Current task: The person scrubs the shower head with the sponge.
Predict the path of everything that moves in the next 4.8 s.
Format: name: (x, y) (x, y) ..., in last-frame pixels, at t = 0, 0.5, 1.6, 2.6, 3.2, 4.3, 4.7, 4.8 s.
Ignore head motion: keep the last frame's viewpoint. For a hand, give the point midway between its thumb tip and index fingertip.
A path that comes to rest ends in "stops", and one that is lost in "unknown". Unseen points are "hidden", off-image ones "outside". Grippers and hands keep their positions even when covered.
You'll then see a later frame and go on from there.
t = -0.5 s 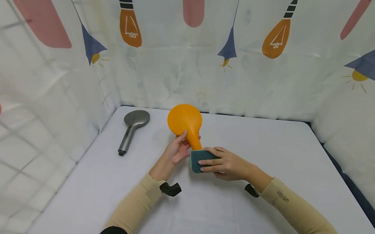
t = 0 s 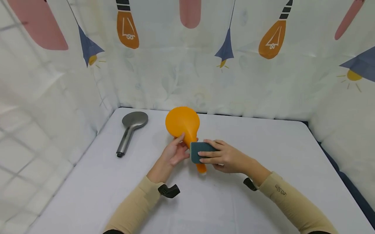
orange shower head: (186, 130) (182, 131) (180, 132) (169, 129) (161, 130) stops
teal scrub sponge: (203, 153) (202, 147) (217, 140) (250, 130) (273, 132) (277, 138) stops
left hand: (178, 131) (174, 131) (176, 135) (162, 131) (155, 132) (158, 132) (156, 132) (154, 131)
right hand: (201, 165) (199, 161) (210, 150) (244, 133) (267, 132) (271, 139) stops

